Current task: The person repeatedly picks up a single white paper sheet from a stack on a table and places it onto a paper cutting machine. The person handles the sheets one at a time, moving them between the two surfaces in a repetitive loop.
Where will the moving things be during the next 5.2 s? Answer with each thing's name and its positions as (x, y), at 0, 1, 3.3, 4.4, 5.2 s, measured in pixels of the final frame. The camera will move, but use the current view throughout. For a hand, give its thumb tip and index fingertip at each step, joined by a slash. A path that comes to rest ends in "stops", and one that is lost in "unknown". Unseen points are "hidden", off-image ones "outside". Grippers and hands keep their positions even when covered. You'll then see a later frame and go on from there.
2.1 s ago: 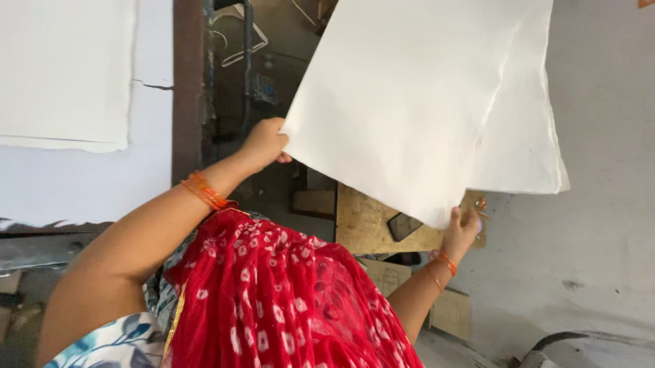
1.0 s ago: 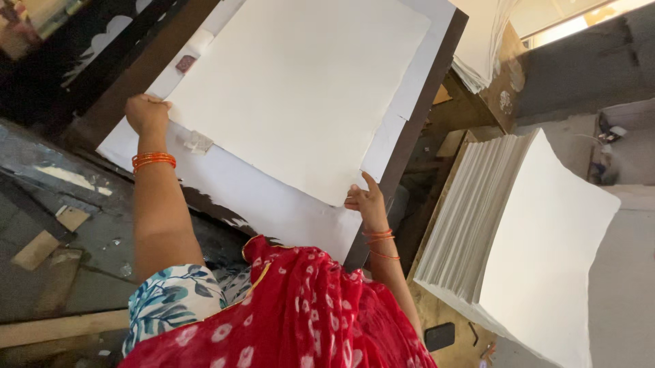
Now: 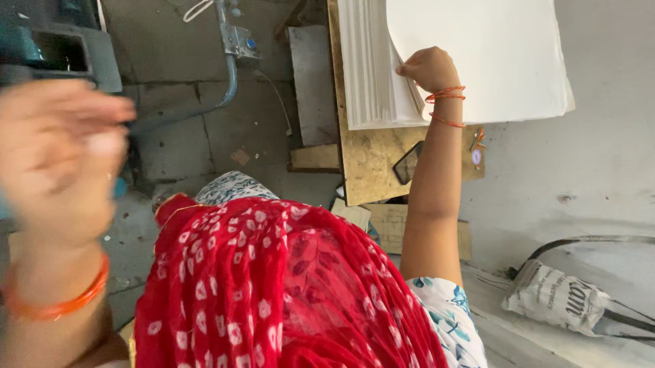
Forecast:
white paper sheet: (481, 41) (487, 53) hidden hidden hidden
white paper sheet: hidden hidden (484, 46) (482, 43) outside
left hand: (165, 145)/(151, 113) (406, 94)/(403, 88) (53, 144)/outside (391, 103)/(383, 84) (196, 46)/(188, 34)
right hand: (401, 69)/(407, 71) (388, 66)/(396, 62) (403, 66)/(413, 66) (380, 73)/(395, 67) (398, 134)/(407, 121)

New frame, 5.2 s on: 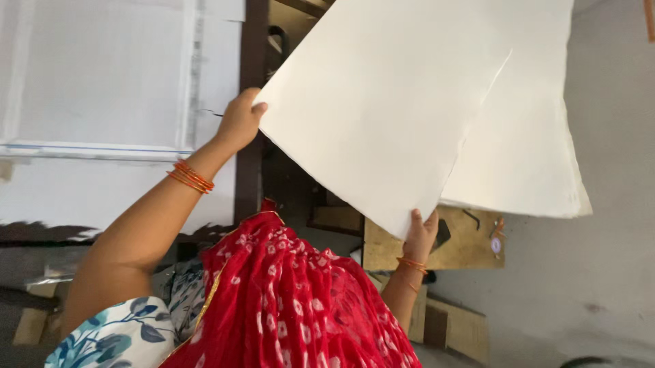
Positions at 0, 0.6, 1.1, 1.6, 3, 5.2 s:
white paper sheet: (399, 87) (113, 14) outside outside outside hidden
white paper sheet: (522, 128) (522, 128) (488, 90) (516, 135) (474, 116) hidden
white paper sheet: hidden hidden hidden hidden (566, 163) (526, 141)
left hand: (267, 105)/(264, 96) outside unknown
right hand: (416, 209)/(427, 200) (221, 110)/(225, 97) (418, 129)/(435, 126) (438, 152)/(446, 158) (518, 237)/(522, 238) (449, 143)/(459, 148)

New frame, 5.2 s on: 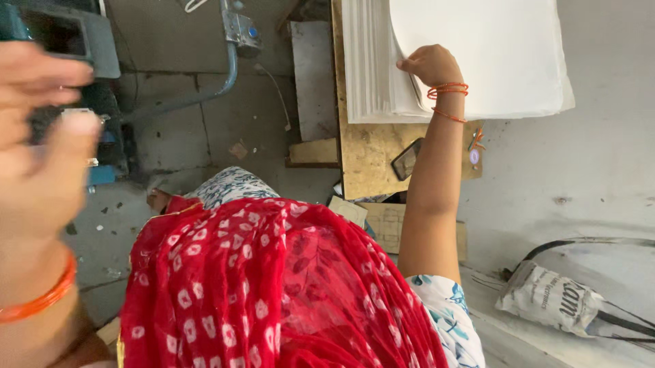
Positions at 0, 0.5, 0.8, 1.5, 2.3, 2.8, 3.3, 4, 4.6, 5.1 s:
white paper sheet: (481, 46) (479, 59) (479, 58) (387, 12) outside hidden hidden hidden (1, 33) hidden
white paper sheet: hidden hidden hidden (515, 38) (515, 38) outside (489, 49) (491, 42) (383, 11) outside
right hand: (401, 63)/(412, 66) (392, 78)/(409, 76) (388, 80)/(408, 76) (417, 142)/(423, 134) (154, 67)/(153, 51) (390, 66)/(413, 58) (412, 73)/(423, 73) (408, 74)/(417, 66) (428, 139)/(431, 128) (242, 41)/(237, 19)

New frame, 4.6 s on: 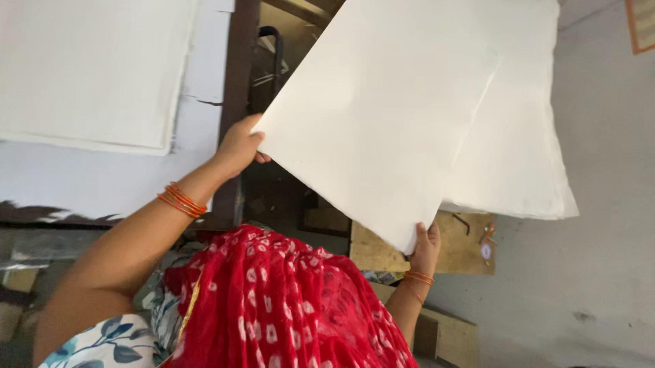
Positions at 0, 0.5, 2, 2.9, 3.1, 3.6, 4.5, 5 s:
white paper sheet: (379, 102) outside hidden hidden (167, 70) (167, 70) hidden hidden
white paper sheet: (512, 133) (512, 133) (498, 161) (490, 160) (491, 156) (403, 106) outside hidden
left hand: (262, 132)/(271, 119) outside (202, 126)/(179, 77) (393, 175)/(393, 167) (404, 173)/(406, 171) (297, 128)/(301, 121) outside unknown
right hand: (422, 223)/(428, 214) (265, 106)/(268, 91) (419, 164)/(434, 168) (397, 160)/(413, 167) (401, 158)/(417, 163) (442, 226)/(447, 227) (211, 123)/(216, 113) (415, 164)/(438, 166)

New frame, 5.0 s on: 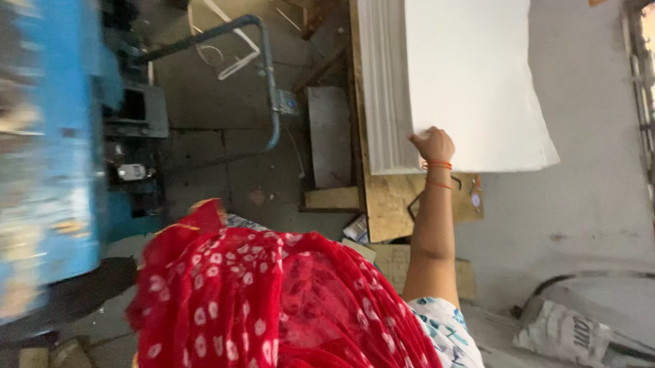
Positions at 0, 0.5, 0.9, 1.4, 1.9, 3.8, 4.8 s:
white paper sheet: (473, 77) (479, 112) (478, 120) (474, 105) (390, 87) hidden hidden
white paper sheet: hidden hidden hidden hidden (504, 93) (485, 104) (485, 100)
right hand: (410, 134)/(429, 131) (416, 126)/(430, 136) (411, 132)/(421, 137) (413, 130)/(421, 125) (437, 189)/(436, 183) (422, 122)/(429, 127) (451, 127)/(453, 124)

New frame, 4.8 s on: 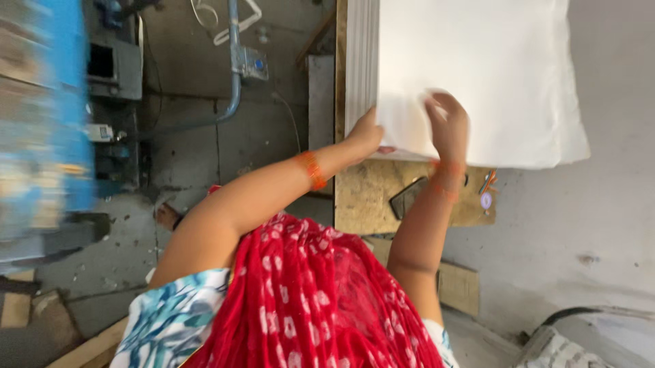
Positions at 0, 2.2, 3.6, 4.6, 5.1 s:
white paper sheet: (471, 72) hidden outside hidden hidden
white paper sheet: hidden (484, 84) (384, 62) outside outside
white paper sheet: hidden hidden (521, 75) (521, 75) (463, 52)
right hand: (427, 106)/(432, 102) (395, 100)/(410, 104) (453, 197)/(454, 191) (209, 67)/(208, 55) (363, 104)/(382, 97)

